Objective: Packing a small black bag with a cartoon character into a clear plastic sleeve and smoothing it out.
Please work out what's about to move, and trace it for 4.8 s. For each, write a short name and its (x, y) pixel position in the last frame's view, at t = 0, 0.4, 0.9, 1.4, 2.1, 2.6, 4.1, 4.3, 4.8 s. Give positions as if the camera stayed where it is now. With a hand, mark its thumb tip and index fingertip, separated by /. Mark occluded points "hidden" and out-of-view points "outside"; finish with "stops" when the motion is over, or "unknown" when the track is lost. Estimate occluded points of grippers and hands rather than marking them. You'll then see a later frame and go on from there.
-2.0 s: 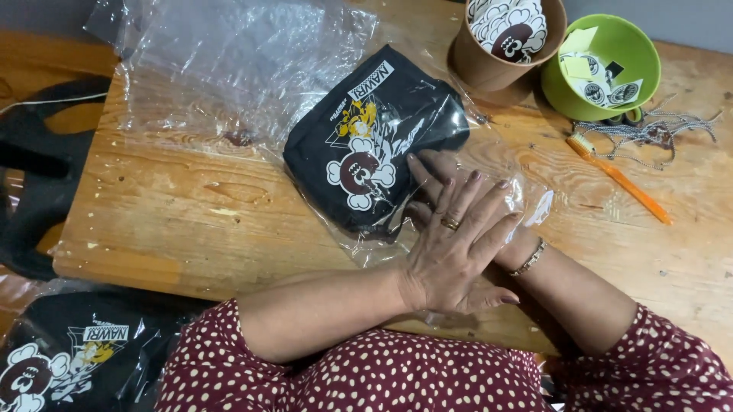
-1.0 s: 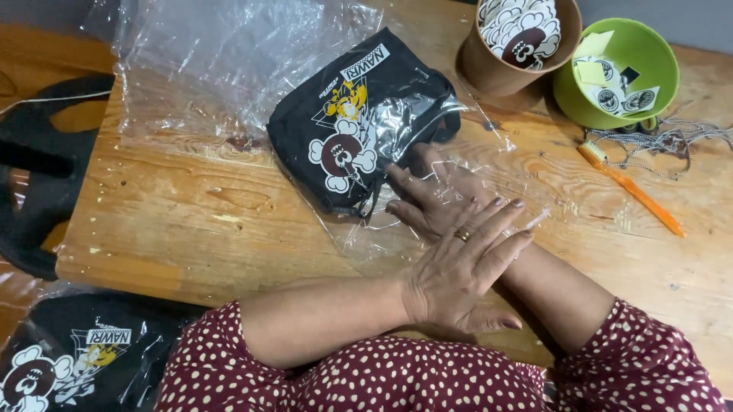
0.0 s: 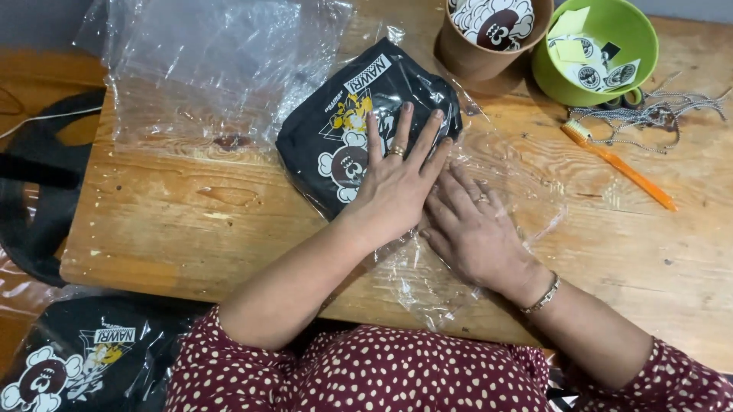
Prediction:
black pouch with cartoon print and skull tag: (366, 129) (366, 132) (364, 132) (385, 159) (396, 170) (405, 179) (396, 209) stops
clear plastic sleeve: (412, 176) (412, 178) (412, 183) (437, 199) (454, 194) (464, 197) (458, 206) (460, 207) (462, 177)
left hand: (410, 189)/(447, 142) (415, 183)/(438, 145) (414, 179)/(437, 142) (477, 203)/(480, 138) (482, 190)/(493, 160) (482, 179)/(496, 146) (443, 125)/(433, 117) (450, 112)/(433, 124) (434, 96)/(415, 96)
right hand: (421, 233)/(422, 193) (428, 247)/(427, 202) (440, 257)/(432, 213) (583, 240)/(555, 196) (601, 234)/(643, 183) (474, 278)/(522, 227) (442, 246)/(467, 193) (457, 246)/(477, 192) (537, 252)/(545, 286)

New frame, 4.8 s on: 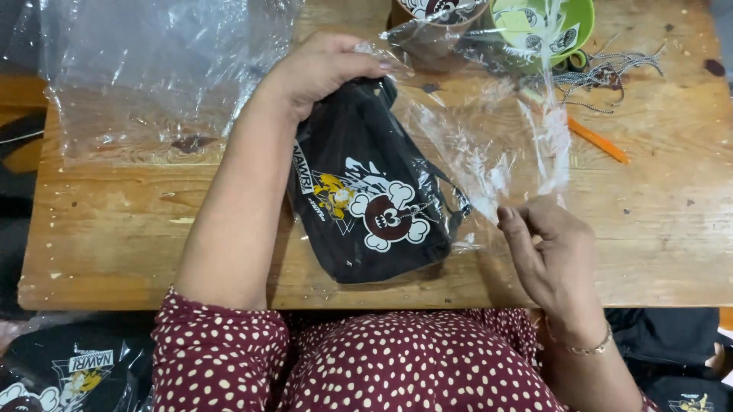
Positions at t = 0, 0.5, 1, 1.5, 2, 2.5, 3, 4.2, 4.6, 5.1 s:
black pouch with cartoon print and skull tag: (369, 185) (397, 167) (410, 136) (400, 128) (426, 143) (421, 145) (407, 147) (402, 157) (418, 159) (399, 147)
clear plastic sleeve: (426, 149) (434, 122) (436, 93) (425, 68) (450, 61) (447, 67) (420, 87) (412, 86) (419, 99) (408, 92)
left hand: (388, 70)/(371, 73) (325, 64)/(318, 64) (290, 64)/(299, 67) (263, 41)/(280, 70) (269, 52)/(289, 70) (309, 82)/(315, 86) (328, 99)/(327, 95) (251, 69)/(294, 87) (333, 138)/(336, 93) (280, 71)/(301, 82)
right hand: (506, 212)/(518, 245) (527, 163)/(579, 106) (563, 91)/(551, 83) (548, 34)/(548, 60) (594, 40)/(595, 77) (603, 21)/(588, 71) (532, 70)/(540, 80) (531, 78)/(528, 86) (559, 48)/(539, 77) (539, 70)/(538, 77)

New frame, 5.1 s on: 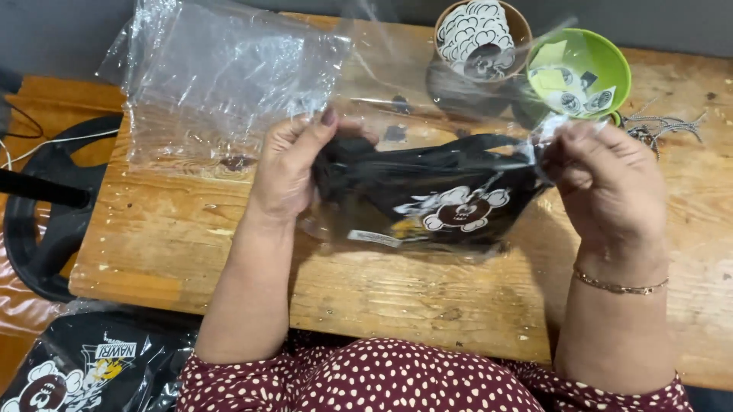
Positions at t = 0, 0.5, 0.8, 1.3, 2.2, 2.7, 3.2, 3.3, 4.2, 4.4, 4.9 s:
black pouch with cartoon print and skull tag: (427, 195) (444, 193) (434, 197) (439, 205) (451, 190) (439, 194) (451, 205) (446, 203) (462, 188) (465, 193) (497, 173)
clear plastic sleeve: (441, 147) (452, 162) (445, 168) (439, 191) (449, 188) (439, 193) (451, 205) (445, 202) (462, 188) (465, 193) (498, 165)
left hand: (330, 120)/(346, 130) (363, 145)/(360, 127) (339, 117)/(345, 141) (340, 127)/(350, 152) (370, 166)/(340, 117) (366, 147)/(357, 138) (391, 199)/(367, 160) (391, 210)/(355, 152) (423, 219)/(395, 163) (396, 170)/(360, 142) (407, 196)/(392, 175)
right hand: (568, 137)/(567, 145) (581, 117)/(619, 107) (607, 114)/(591, 117) (491, 222)/(514, 146) (548, 120)/(527, 126) (558, 174)/(547, 164) (517, 210)/(528, 165) (503, 213)/(537, 164) (522, 196)/(569, 151) (543, 191)/(565, 155) (571, 188)/(629, 176)

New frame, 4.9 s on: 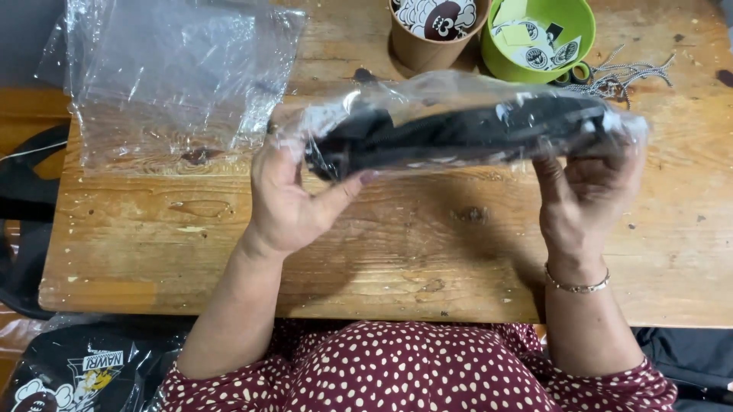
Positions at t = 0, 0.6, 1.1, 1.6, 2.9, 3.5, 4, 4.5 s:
black pouch with cartoon print and skull tag: (458, 135) (421, 158) (412, 179) (415, 178) (412, 186) (413, 178) stops
clear plastic sleeve: (458, 126) (421, 150) (412, 174) (413, 173) (411, 184) (411, 176) stops
left hand: (367, 168)/(349, 147) (341, 116)/(329, 121) (392, 155)/(372, 106) (396, 176)/(390, 131) (419, 158)/(417, 112) (412, 166)/(417, 124) stops
right hand: (537, 144)/(593, 124) (506, 148)/(521, 135) (456, 173)/(477, 122) (420, 201)/(431, 147) (429, 168)/(429, 120) (414, 162)/(420, 119) stops

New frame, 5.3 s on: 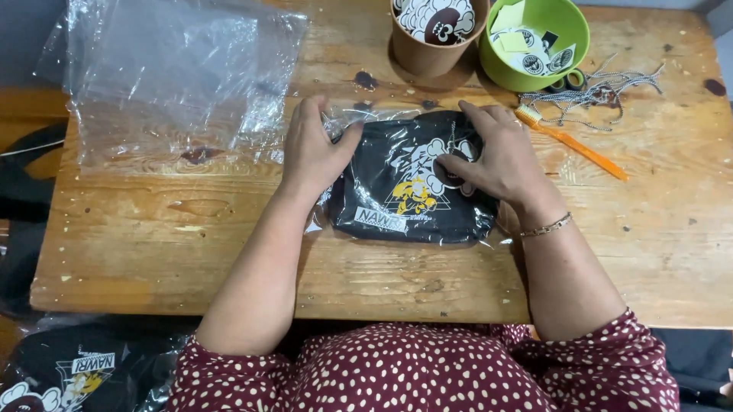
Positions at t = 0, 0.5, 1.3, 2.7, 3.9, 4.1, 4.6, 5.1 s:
black pouch with cartoon print and skull tag: (416, 179) (428, 201) (426, 174) (417, 167) (419, 169) (404, 190) (401, 211) (403, 230)
clear plastic sleeve: (412, 176) (427, 197) (424, 173) (416, 164) (418, 168) (404, 190) (401, 211) (403, 230)
left hand: (362, 129)/(328, 103) (371, 172)/(368, 134) (370, 129)/(339, 110) (418, 168)/(411, 129) (367, 159)/(321, 136) (374, 184)/(348, 165) (362, 214)/(334, 197) (345, 218)/(330, 193)
right hand: (444, 162)/(462, 108) (465, 177)/(482, 130) (491, 126)/(517, 97) (417, 176)/(439, 130) (463, 193)/(512, 134) (454, 213)/(479, 163) (441, 235)/(475, 192) (472, 208)/(514, 170)

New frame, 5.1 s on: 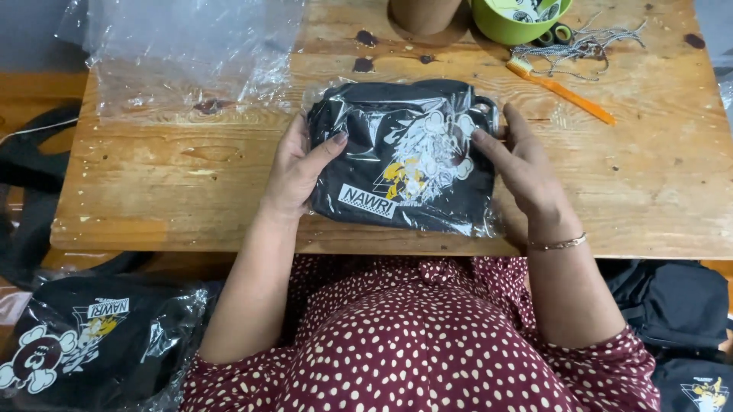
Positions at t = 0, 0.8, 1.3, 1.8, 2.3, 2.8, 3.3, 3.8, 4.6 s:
black pouch with cartoon print and skull tag: (403, 157) (418, 154) (417, 149) (425, 152) (424, 152) (416, 155) (393, 161) (393, 162) (412, 151)
clear plastic sleeve: (403, 157) (417, 154) (415, 148) (425, 149) (424, 151) (415, 154) (393, 160) (393, 162) (412, 152)
left hand: (350, 135)/(335, 115) (359, 155)/(321, 118) (424, 159)/(415, 105) (418, 166)/(405, 119) (365, 137)/(325, 116) (367, 129)/(351, 130) (355, 144)/(293, 108) (359, 148)/(331, 105) (370, 140)/(338, 123)
right hand: (467, 133)/(506, 107) (471, 163)/(507, 117) (445, 169)/(471, 114) (443, 174)/(476, 131) (497, 160)/(544, 119) (492, 166)/(529, 134) (419, 194)/(439, 134) (470, 168)/(509, 139) (483, 174)/(497, 161)

